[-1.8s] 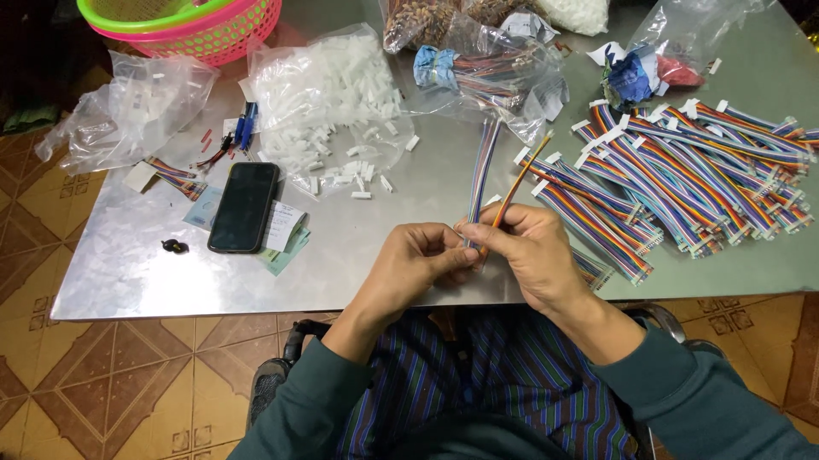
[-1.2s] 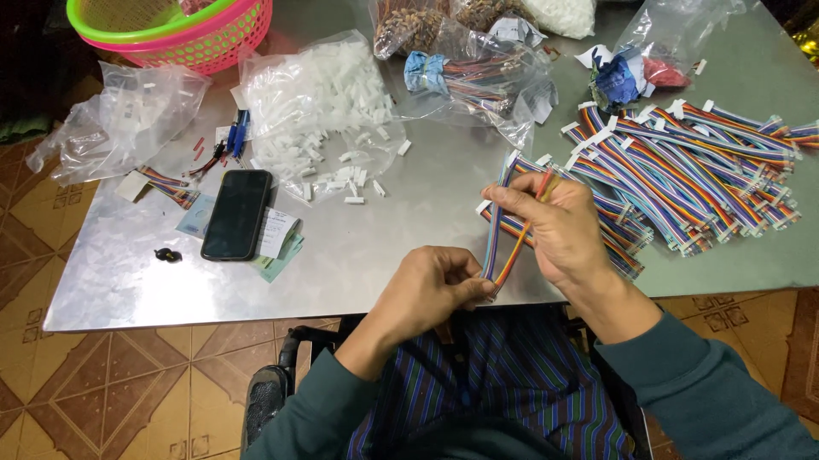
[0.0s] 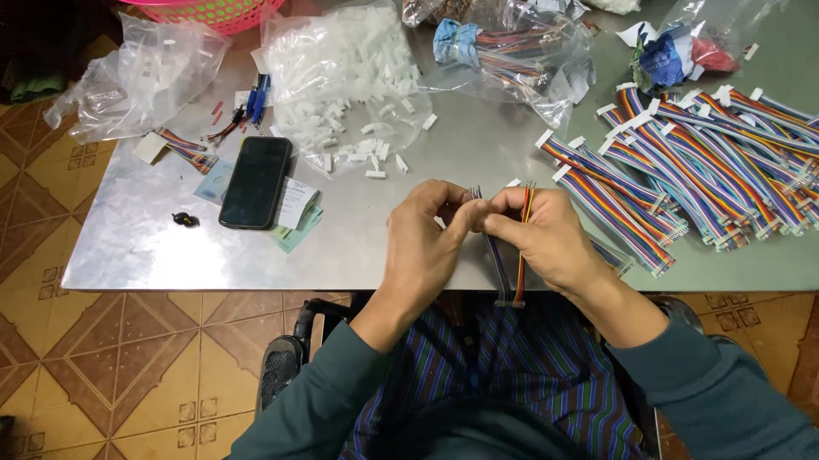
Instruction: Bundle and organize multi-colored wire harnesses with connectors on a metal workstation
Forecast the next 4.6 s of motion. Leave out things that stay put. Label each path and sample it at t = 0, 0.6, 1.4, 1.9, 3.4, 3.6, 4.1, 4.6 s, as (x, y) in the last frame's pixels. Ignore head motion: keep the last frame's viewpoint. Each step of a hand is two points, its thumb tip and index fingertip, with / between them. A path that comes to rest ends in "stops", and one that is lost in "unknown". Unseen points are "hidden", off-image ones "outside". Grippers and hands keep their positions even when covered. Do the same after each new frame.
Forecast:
rainbow ribbon wire harness: (504, 249) (503, 246) (516, 257) (508, 216) (508, 189) (507, 185) (501, 192) (502, 194)
small white plastic connector: (375, 174) (375, 174) (375, 174) (375, 174) hidden (428, 180) (459, 183) (461, 187)
left hand: (486, 199)/(472, 209) (481, 199)/(474, 202) (487, 207)/(476, 203) (471, 190)/(468, 199) (394, 197)/(396, 185) (433, 191)/(428, 177) (452, 182)/(460, 169) (455, 185)/(460, 172)
right hand: (470, 219)/(477, 223) (467, 217)/(478, 224) (472, 229)/(481, 231) (473, 208)/(471, 214) (486, 195)/(488, 204) (482, 193)/(481, 198) (476, 198)/(480, 204) (479, 200)/(485, 212)

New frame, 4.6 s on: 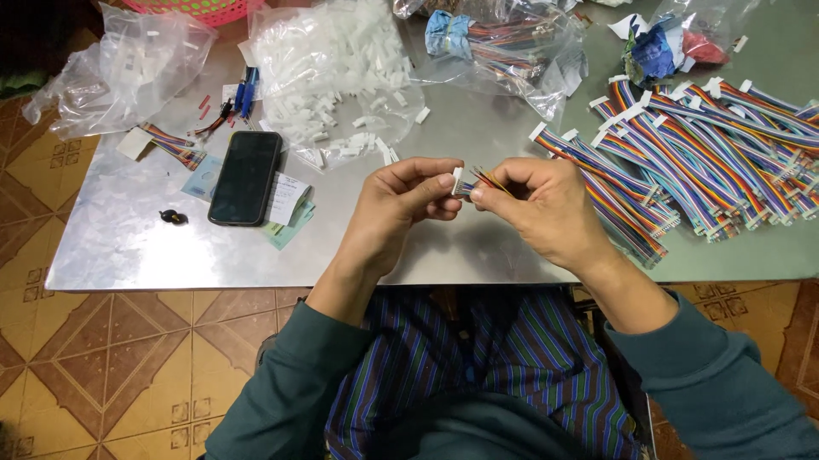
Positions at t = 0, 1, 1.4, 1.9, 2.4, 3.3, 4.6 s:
rainbow ribbon wire harness: (498, 187) (500, 194) (499, 193) (500, 192) (497, 190) (495, 195) (498, 227)
left hand: (451, 178)/(455, 165) (453, 191)/(457, 169) (453, 189)/(458, 170) (454, 188)/(460, 167) (452, 188)/(458, 168) (454, 175)/(460, 181) (459, 186)/(450, 162)
right hand: (476, 193)/(481, 205) (476, 188)/(474, 203) (470, 192)/(472, 206) (475, 200)/(475, 205) (477, 189)/(470, 197) (473, 193)/(469, 208) (465, 190)/(468, 191)

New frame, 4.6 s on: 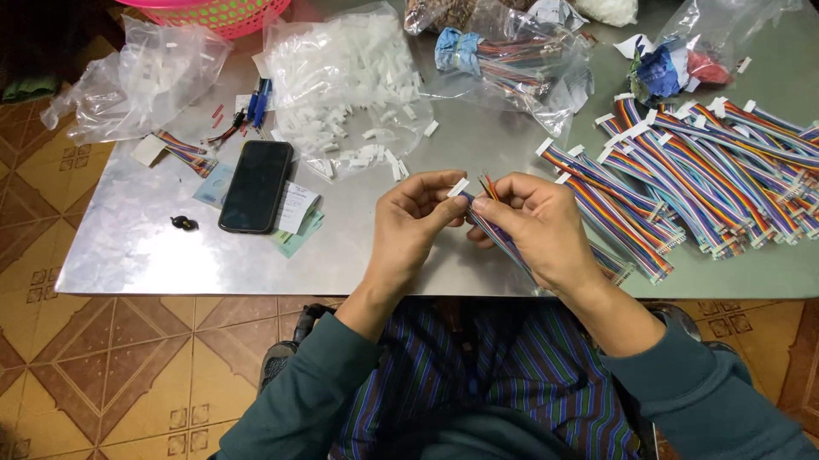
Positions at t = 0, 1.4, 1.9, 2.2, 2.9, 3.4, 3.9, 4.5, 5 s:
rainbow ribbon wire harness: (504, 240) (500, 252) (493, 219) (496, 245) (499, 227) (469, 199) (486, 202) (515, 222) (491, 290)
small white plastic connector: (458, 188) (466, 190) (464, 189) (469, 190) (488, 158) (449, 115) (480, 119) (514, 147) hidden
left hand: (466, 199)/(458, 176) (469, 201)/(467, 180) (461, 192)/(464, 193) (460, 190)/(467, 200) (486, 215)/(488, 233) (498, 250)/(489, 263) (508, 266)/(495, 273) (543, 297)/(509, 309) (489, 215)/(483, 216)
right hand: (472, 203)/(475, 204) (473, 207)/(472, 213) (473, 210)/(470, 211) (475, 207)/(472, 218) (488, 186)/(490, 197) (479, 240)/(480, 232) (483, 229)/(493, 230) (517, 172)/(525, 179) (472, 239)/(476, 235)

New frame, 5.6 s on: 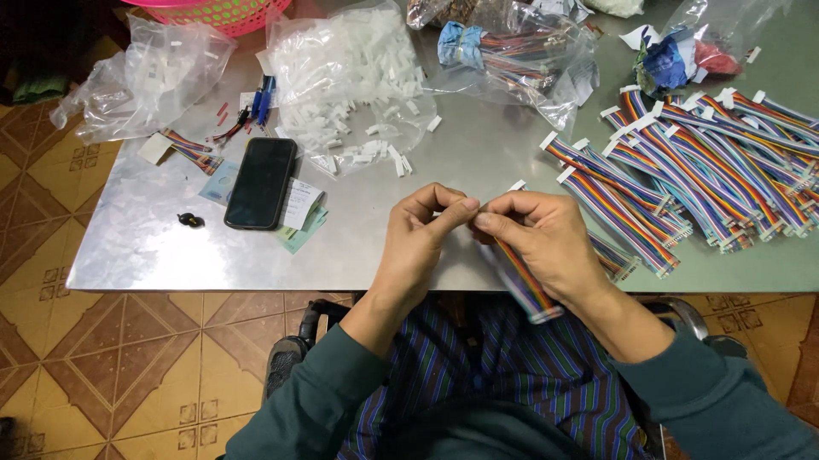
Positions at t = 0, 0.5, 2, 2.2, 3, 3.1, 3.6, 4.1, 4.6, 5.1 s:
rainbow ribbon wire harness: (514, 268) (540, 264) (530, 267) (528, 267) (511, 230) (502, 219) (491, 218) (513, 250) stops
left hand: (479, 199)/(473, 209) (469, 225)/(480, 207) (478, 207)/(476, 185) (478, 206)/(475, 187) (474, 197)/(470, 179) (472, 196)/(468, 179) (475, 200)/(471, 183) (472, 200)/(470, 189) (474, 192)/(477, 189) (461, 186)/(461, 209)
right hand: (471, 218)/(474, 220) (490, 206)/(491, 205) (495, 205)/(496, 210) (496, 205)/(497, 212) (495, 191)/(483, 196) (491, 192)/(480, 195) (490, 195)/(480, 203) (481, 204)/(475, 208) (491, 200)/(483, 206) (489, 219)/(488, 220)

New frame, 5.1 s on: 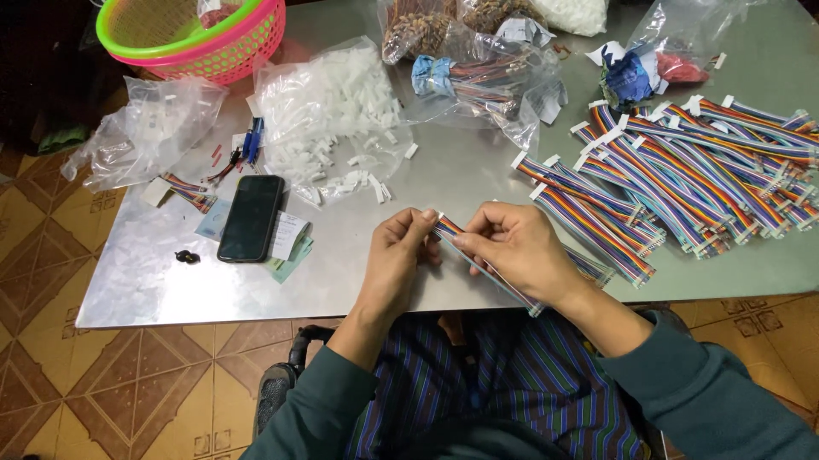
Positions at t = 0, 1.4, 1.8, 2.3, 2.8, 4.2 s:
rainbow ribbon wire harness: (486, 264) (808, 127) (784, 120) hidden hidden hidden
small white plastic connector: (438, 218) (736, 108) (737, 96) hidden hidden hidden
bunch of rainbow wire harnesses: (662, 181) (594, 196) (595, 195) (590, 199) (574, 207) (583, 204)
left hand: (433, 210)/(435, 232) (562, 269)/(537, 226) (512, 249)/(516, 229) (525, 215)/(490, 181) (576, 194)/(508, 171) (573, 216)/(558, 200)
right hand: (460, 241)/(459, 241) (664, 180)/(683, 173) (786, 135)/(804, 124) (644, 167)/(673, 197) (614, 198)/(609, 210) (586, 200)/(569, 193)

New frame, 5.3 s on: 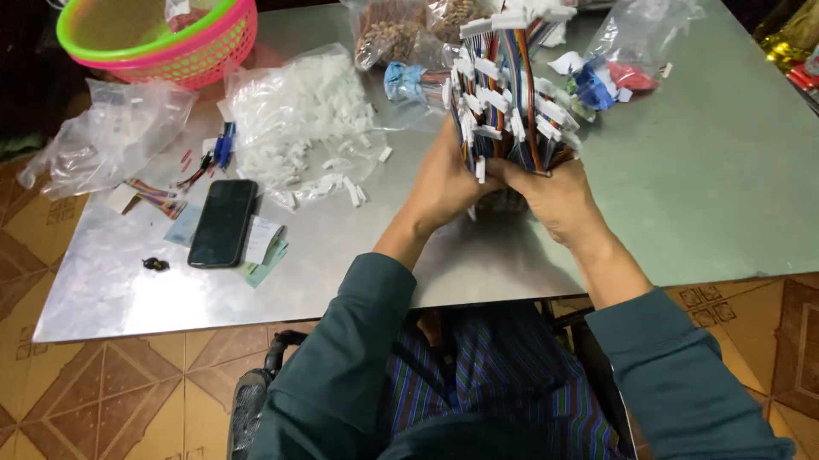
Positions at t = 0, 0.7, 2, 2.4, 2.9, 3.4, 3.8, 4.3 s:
bunch of rainbow wire harnesses: (508, 121) (482, 126) (468, 128) (454, 129) (428, 128) (434, 131) (425, 145) (431, 178)
rainbow ribbon wire harness: hidden hidden (466, 260) (466, 260) (491, 229) (519, 193) (548, 157) (472, 198)
left hand: (522, 166)/(488, 108) (503, 170)/(463, 119) (489, 152)/(438, 117) (482, 138)/(432, 110) (457, 139)/(426, 124) (458, 145)/(437, 136) (453, 154)/(446, 149) (448, 187)/(465, 176)
right hand: (463, 142)/(493, 138) (448, 170)/(457, 152) (492, 157)/(473, 153) (479, 141)/(458, 158) (440, 395)/(469, 390) (501, 398)/(505, 395) (519, 228)/(532, 165) (487, 254)/(463, 198)

